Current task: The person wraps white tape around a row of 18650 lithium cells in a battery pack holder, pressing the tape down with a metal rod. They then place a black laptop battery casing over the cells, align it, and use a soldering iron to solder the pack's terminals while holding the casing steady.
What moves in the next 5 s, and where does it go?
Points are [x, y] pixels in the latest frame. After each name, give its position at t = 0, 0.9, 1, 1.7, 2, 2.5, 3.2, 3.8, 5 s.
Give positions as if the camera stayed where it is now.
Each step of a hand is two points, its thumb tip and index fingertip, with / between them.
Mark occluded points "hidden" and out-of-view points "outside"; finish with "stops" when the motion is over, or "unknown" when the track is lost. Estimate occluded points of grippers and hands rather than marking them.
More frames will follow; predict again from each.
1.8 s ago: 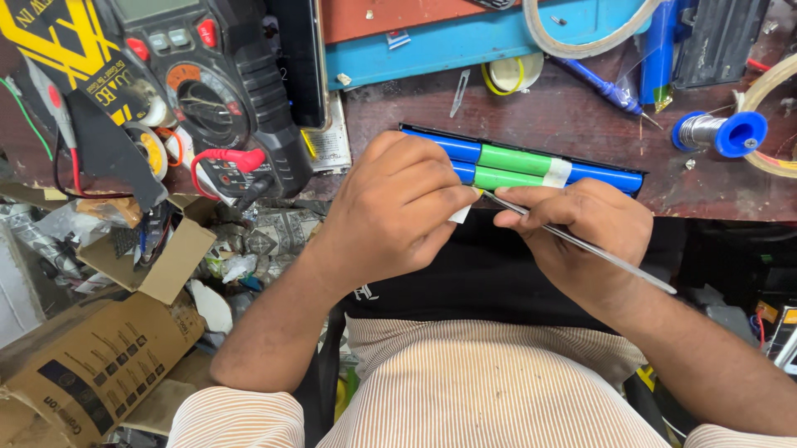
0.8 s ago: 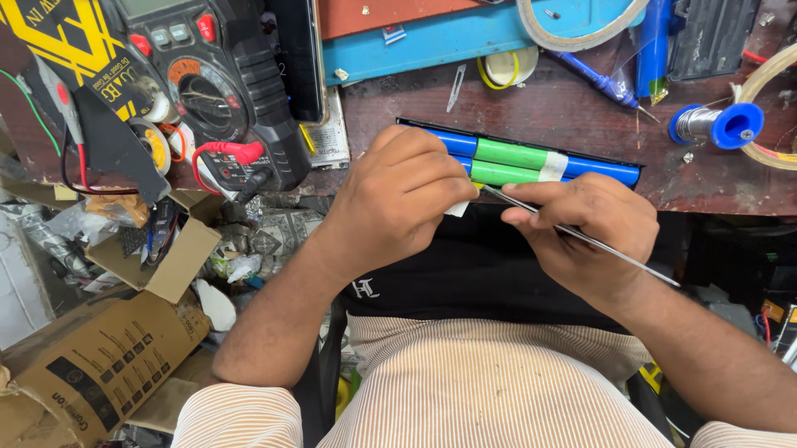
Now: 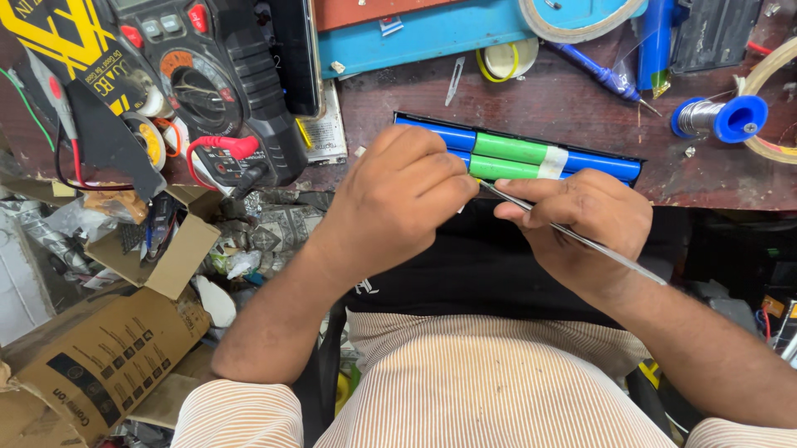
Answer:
thin metal rod tool: [573, 234] [582, 233] [584, 231] [595, 223] [591, 219] [593, 224] [584, 227] [606, 221] [610, 222]
strip of white tape: [461, 207] [467, 200] [468, 200] [479, 195] [478, 194] [469, 186] [473, 186] [477, 165] [480, 162]
left hand: [462, 192]/[468, 184] [450, 193]/[467, 177] [455, 193]/[471, 175] [454, 188]/[459, 176] [459, 182]/[457, 172] [447, 180]/[458, 167] [453, 177]/[459, 169] [468, 168]/[462, 158] [497, 140]/[484, 133]
right hand: [497, 207]/[542, 217] [505, 210]/[550, 221] [511, 204]/[551, 219] [517, 199]/[558, 212] [512, 196]/[552, 207] [508, 208]/[559, 214] [502, 206]/[547, 214] [526, 198]/[577, 202] [531, 200]/[582, 204]

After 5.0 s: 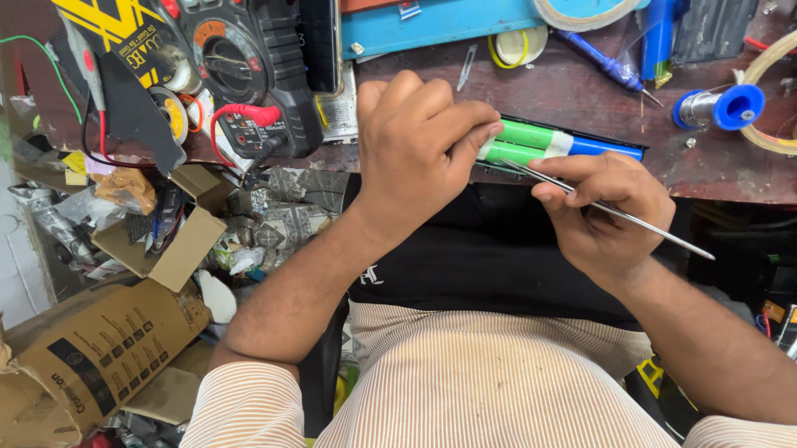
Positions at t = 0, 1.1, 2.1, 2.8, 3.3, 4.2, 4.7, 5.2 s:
thin metal rod tool: [609, 209] [610, 211] [583, 209] [595, 208] [599, 205] [590, 208] [588, 213] [596, 213]
strip of white tape: [486, 147] [470, 157] [476, 174] [482, 164] stops
left hand: [503, 125]/[491, 118] [465, 158]/[470, 152] [463, 170]/[465, 169] [467, 160]/[471, 158] [460, 156]/[461, 159] [461, 166]/[463, 162] [456, 157]/[465, 153] [463, 160]/[465, 155]
right hand: [533, 187]/[582, 191] [535, 192]/[584, 192] [507, 193]/[554, 202] [524, 190]/[570, 200] [530, 191]/[578, 191] [515, 190]/[562, 199] [518, 183]/[560, 202] [519, 188]/[570, 202]

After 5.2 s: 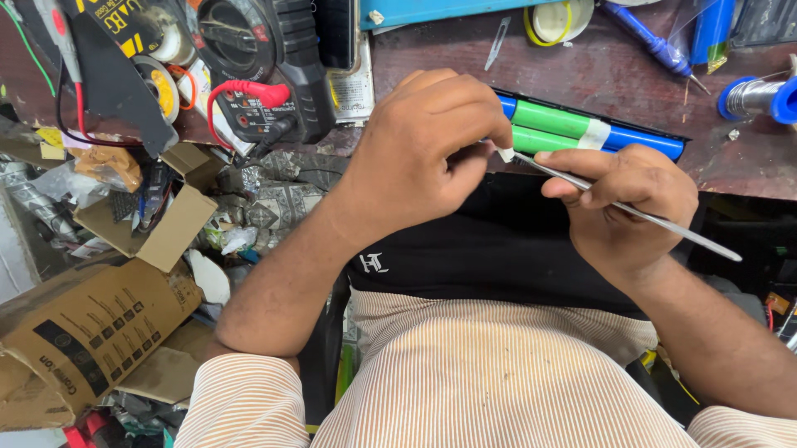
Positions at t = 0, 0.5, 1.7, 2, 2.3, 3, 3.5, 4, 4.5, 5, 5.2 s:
thin metal rod tool: [626, 208] [629, 204] [606, 201] [645, 194] [670, 193] [654, 200] [651, 200] outside [597, 209] [748, 286] [659, 242]
strip of white tape: [506, 153] [500, 145] [508, 144] [508, 143] [514, 119] stops
left hand: [487, 147]/[492, 141] [491, 146]/[497, 129] [488, 134]/[513, 109] [502, 136]/[477, 134] [492, 139]/[511, 129] [494, 149]/[514, 93] [494, 178]/[476, 150] [513, 171]/[513, 98] [543, 174]/[557, 95] [546, 173]/[566, 98] [564, 181]/[597, 128]
right hand: [542, 178]/[599, 195] [545, 171]/[600, 195] [532, 171]/[577, 189] [563, 172]/[619, 173] [586, 172]/[636, 167] [576, 183]/[627, 179] [573, 182]/[627, 181] [765, 236]/[761, 181] [554, 166]/[601, 184] [766, 182]/[752, 243] [624, 185]/[665, 231]

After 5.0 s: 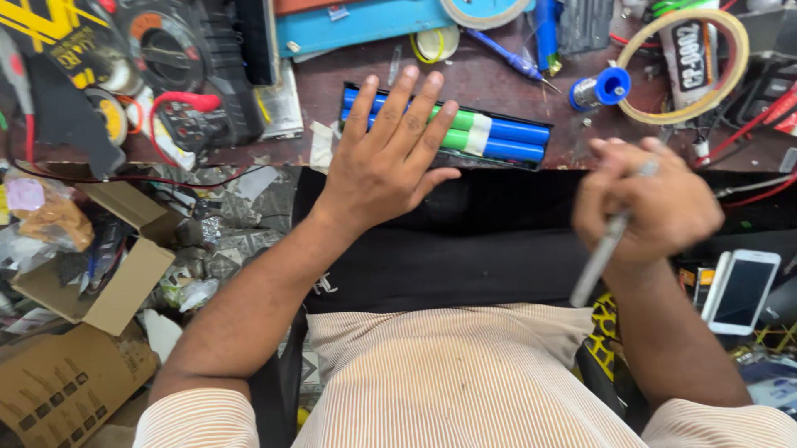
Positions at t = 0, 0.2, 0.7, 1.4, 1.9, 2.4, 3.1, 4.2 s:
thin metal rod tool: [614, 234] [549, 214] [545, 210] [582, 195] [625, 182] [648, 162] [649, 135] [627, 196]
left hand: [457, 172]/[454, 105] [473, 177]/[483, 126] [486, 163]/[476, 128] [508, 185]/[500, 130] [526, 174]/[518, 122] [524, 181]/[523, 126] [526, 184]/[523, 130] [367, 98]/[318, 70]
right hand: [605, 149]/[609, 200] [514, 170]/[551, 204] [507, 159]/[540, 181] [547, 161]/[566, 144] [565, 142]/[564, 134] [564, 134]/[569, 135] [552, 128]/[566, 125] [563, 156]/[587, 159]

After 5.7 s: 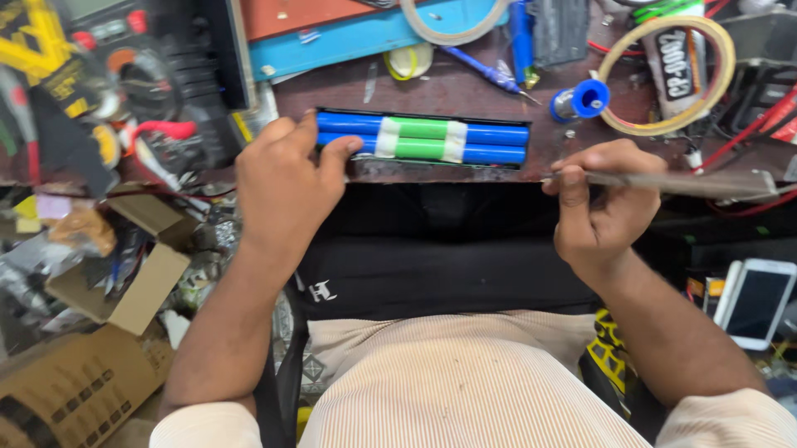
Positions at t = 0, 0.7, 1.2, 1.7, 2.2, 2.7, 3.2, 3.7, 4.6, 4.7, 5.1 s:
thin metal rod tool: [660, 182] [564, 113] [541, 188] [531, 199] [532, 198] [530, 201] [527, 195] [516, 177] [440, 97] stops
black laptop battery casing cover: [560, 31] [560, 31] [560, 31] [560, 31] [560, 31] [560, 31] [560, 31] [560, 31] [560, 31] outside outside
left hand: [357, 137]/[313, 107] [407, 153]/[365, 97] [433, 180]/[420, 104] [433, 181]/[422, 105] [430, 182]/[423, 108] [432, 184]/[426, 108] [428, 180]/[423, 105] [433, 173]/[401, 99] stops
right hand: [566, 163]/[596, 152] [543, 167]/[558, 122] [532, 206]/[554, 142] [520, 203]/[549, 137] [519, 205]/[556, 127] [515, 208]/[558, 135] [514, 200]/[553, 122] [507, 192]/[510, 135] [514, 39]/[551, 10] [522, 28]/outside outside

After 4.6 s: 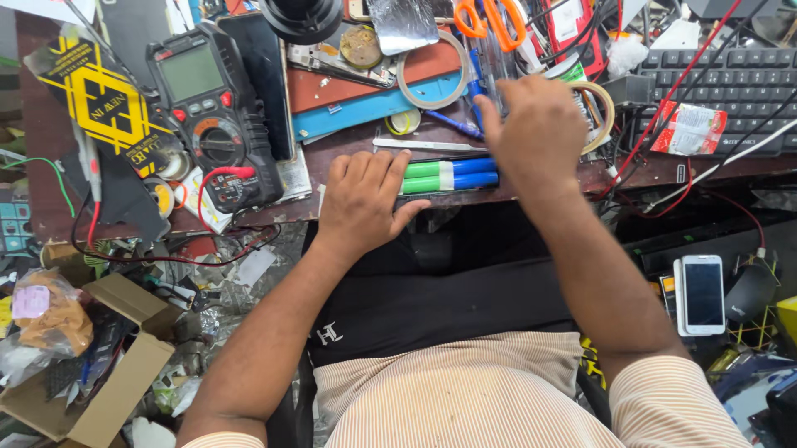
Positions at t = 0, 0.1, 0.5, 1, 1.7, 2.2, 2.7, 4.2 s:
black laptop battery casing cover: [498, 60] [495, 54] [506, 52] [580, 76] [417, 203] [454, 184] [430, 170] [410, 157]
left hand: [428, 205]/[404, 152] [427, 204]/[404, 151] [428, 202]/[405, 149] [429, 202]/[403, 142] [404, 220]/[403, 196] [366, 182]/[362, 161] [363, 180]/[344, 158] [359, 183]/[340, 175]
right hand: [476, 105]/[497, 86] [479, 100]/[511, 68] [498, 71]/[521, 42] [654, 75]/[643, 86] [480, 254]/[469, 223] [516, 191]/[518, 157] [494, 196]/[494, 150] [480, 204]/[488, 170]

